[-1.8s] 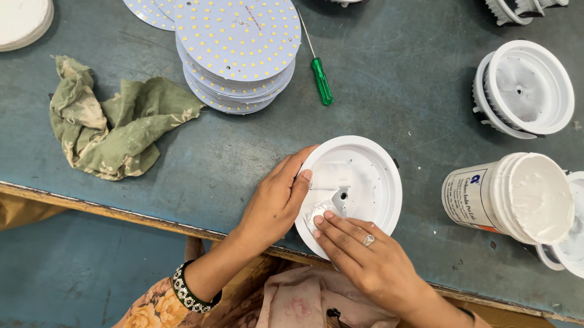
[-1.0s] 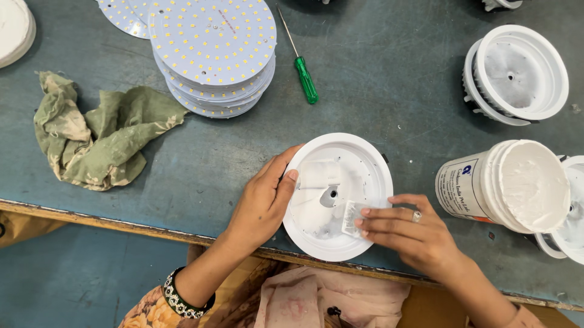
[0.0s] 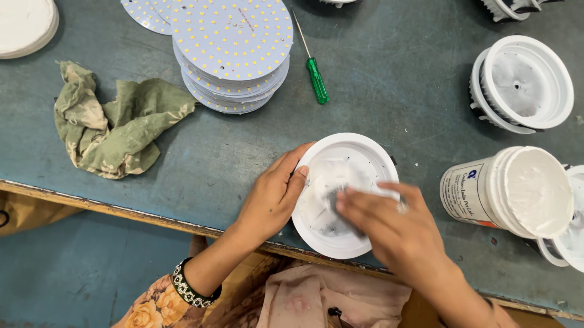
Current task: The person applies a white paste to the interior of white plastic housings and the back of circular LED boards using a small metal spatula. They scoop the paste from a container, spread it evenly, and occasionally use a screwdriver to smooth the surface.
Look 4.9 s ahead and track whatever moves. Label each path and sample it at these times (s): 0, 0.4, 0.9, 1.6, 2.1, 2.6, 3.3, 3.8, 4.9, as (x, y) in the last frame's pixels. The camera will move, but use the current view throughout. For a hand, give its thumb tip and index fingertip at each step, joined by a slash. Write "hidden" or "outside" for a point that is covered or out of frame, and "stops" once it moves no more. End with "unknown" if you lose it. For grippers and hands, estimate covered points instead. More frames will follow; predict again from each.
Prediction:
white round plastic housing: (345, 195) (343, 193) (343, 193) (342, 194) (344, 193) (353, 183) (363, 201) stops
small metal spatula: (339, 200) (330, 198) (340, 174) (337, 214) (343, 213) (423, 214) (402, 180) (375, 168) (371, 189)
left hand: (304, 167)/(314, 143) (304, 166)/(311, 143) (303, 167)/(312, 143) (302, 167)/(310, 143) (302, 165)/(311, 141) (296, 200)/(292, 186) (320, 220)/(313, 210) (340, 245)/(337, 222) (333, 245)/(327, 231)
right hand: (360, 218)/(339, 203) (351, 213)/(324, 193) (363, 191)/(344, 177) (358, 233)/(344, 215) (365, 233)/(347, 214) (423, 218)/(425, 201) (400, 189)/(400, 175) (386, 187)/(379, 166) (379, 210)/(368, 188)

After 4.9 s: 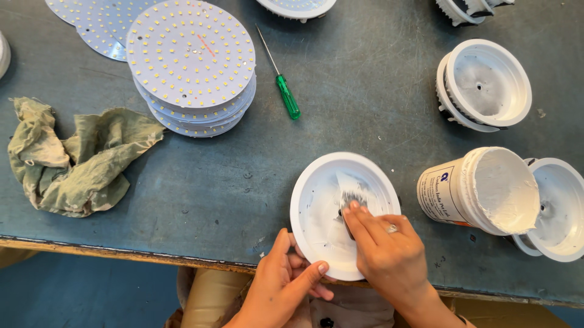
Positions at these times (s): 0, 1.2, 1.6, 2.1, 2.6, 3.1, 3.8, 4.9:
white round plastic housing: (345, 215) (341, 212) (339, 166) stops
small metal spatula: (352, 205) (383, 208) (406, 219) (432, 258) (524, 179) (494, 178) (462, 177) (542, 211)
circular LED board: (191, 54) (191, 54) (191, 54) (161, 61) (309, 249) (339, 250) (452, 253) (410, 241)
left hand: (321, 264)/(314, 250) (312, 250)/(304, 240) (257, 210)/(249, 188) (197, 100)/(168, 10) (322, 219)/(340, 210) (319, 240)/(347, 212) (432, 215)/(466, 217) (384, 207)/(413, 189)
right hand: (363, 225)/(349, 204) (399, 227)/(390, 211) (418, 231)/(423, 217) (451, 271)/(448, 255) (524, 185)/(512, 172) (464, 172)/(454, 168) (473, 184)/(458, 177) (578, 239)/(573, 219)

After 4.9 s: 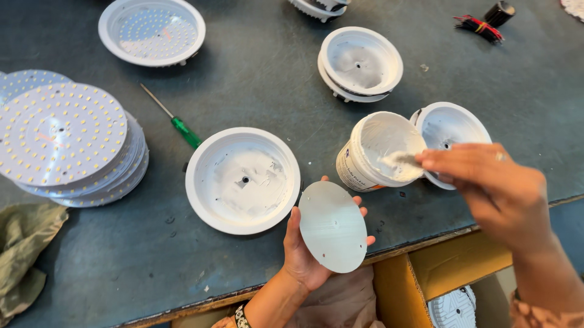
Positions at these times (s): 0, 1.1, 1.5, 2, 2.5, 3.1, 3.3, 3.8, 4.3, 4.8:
small metal spatula: (409, 161) (289, 263) (364, 249) (335, 250) (325, 246) (351, 238) (356, 244) (342, 256) stops
circular LED board: (332, 227) (305, 231) (286, 243) (250, 256) (266, 255) (313, 239) (314, 250) (296, 274) stops
green-handled screwdriver: (179, 125) (179, 125) (179, 125) (179, 125) (179, 125) (179, 125) (179, 125) (190, 119) (159, 312) (237, 307)
left hand: (292, 206)/(326, 178) (251, 222)/(302, 183) (223, 225)/(290, 184) (183, 249)/(254, 199) (178, 259)/(242, 209) (145, 284)/(193, 246) (176, 233)/(178, 206) (186, 110)/(184, 105) (197, 319)/(167, 297) (256, 318)/(243, 297)
right hand: (446, 174)/(428, 160) (316, 292)/(301, 275) (391, 257)/(384, 244) (343, 245)/(341, 249) (331, 244)/(323, 238) (348, 239)/(333, 229) (354, 248)/(343, 239) (342, 257)/(332, 253) (338, 255)/(329, 251) (336, 256)/(327, 251)

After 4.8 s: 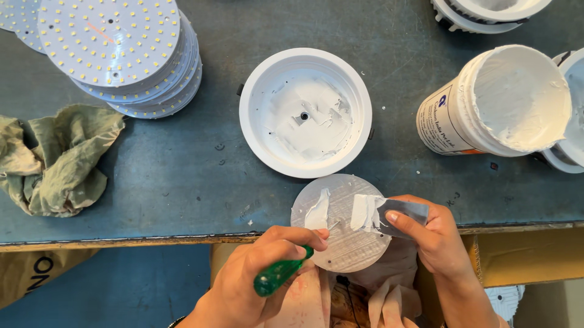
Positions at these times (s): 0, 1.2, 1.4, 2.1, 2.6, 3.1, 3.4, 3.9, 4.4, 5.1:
green-handled screwdriver: (294, 261) (312, 276) (317, 284) (243, 251) (258, 257) (254, 235) (241, 234) (241, 232) (251, 240) (296, 269)
left hand: (307, 268)/(299, 249) (324, 288)/(315, 271) (326, 289)/(317, 280) (250, 266)/(240, 251) (273, 262)/(259, 243) (266, 241)/(279, 223) (253, 241)/(242, 224) (253, 241)/(244, 221) (261, 246)/(250, 227) (281, 284)/(291, 275)

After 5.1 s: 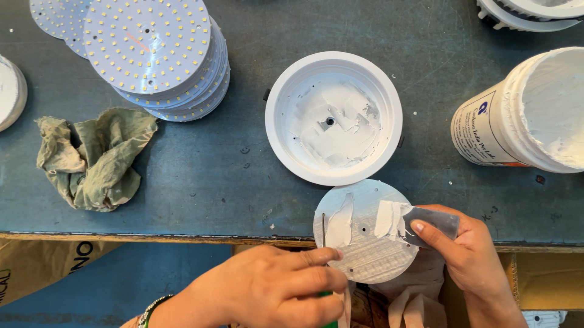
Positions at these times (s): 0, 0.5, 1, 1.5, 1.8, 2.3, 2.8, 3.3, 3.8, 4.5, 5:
green-handled screwdriver: (325, 278) (267, 223) (266, 220) (268, 225) (269, 227) (237, 225) (260, 238) (268, 227) (259, 258) (264, 248) (264, 250)
left hand: (309, 292)/(320, 283) (269, 229)/(266, 212) (267, 226)/(260, 206) (268, 230)/(263, 211) (276, 238)/(268, 219) (245, 231)/(231, 213) (261, 246)/(255, 228) (277, 238)/(270, 226) (265, 261)/(251, 250) (262, 254)/(255, 241) (263, 257)/(259, 244)

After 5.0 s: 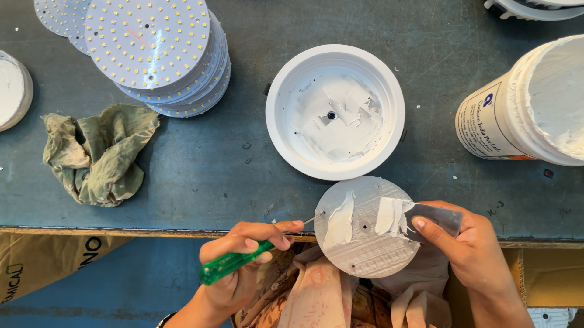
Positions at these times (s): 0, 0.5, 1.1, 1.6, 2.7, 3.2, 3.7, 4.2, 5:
green-handled screwdriver: (260, 248) (263, 269) (286, 285) (292, 281) (288, 264) (261, 246) (333, 231) (364, 223) (371, 213)
left hand: (260, 255)/(255, 241) (275, 275)/(263, 264) (294, 295)/(283, 282) (296, 287)/(289, 282) (296, 286)/(292, 261) (275, 250)/(264, 236) (349, 236)/(342, 217) (363, 230)/(378, 199) (375, 217)/(385, 193)

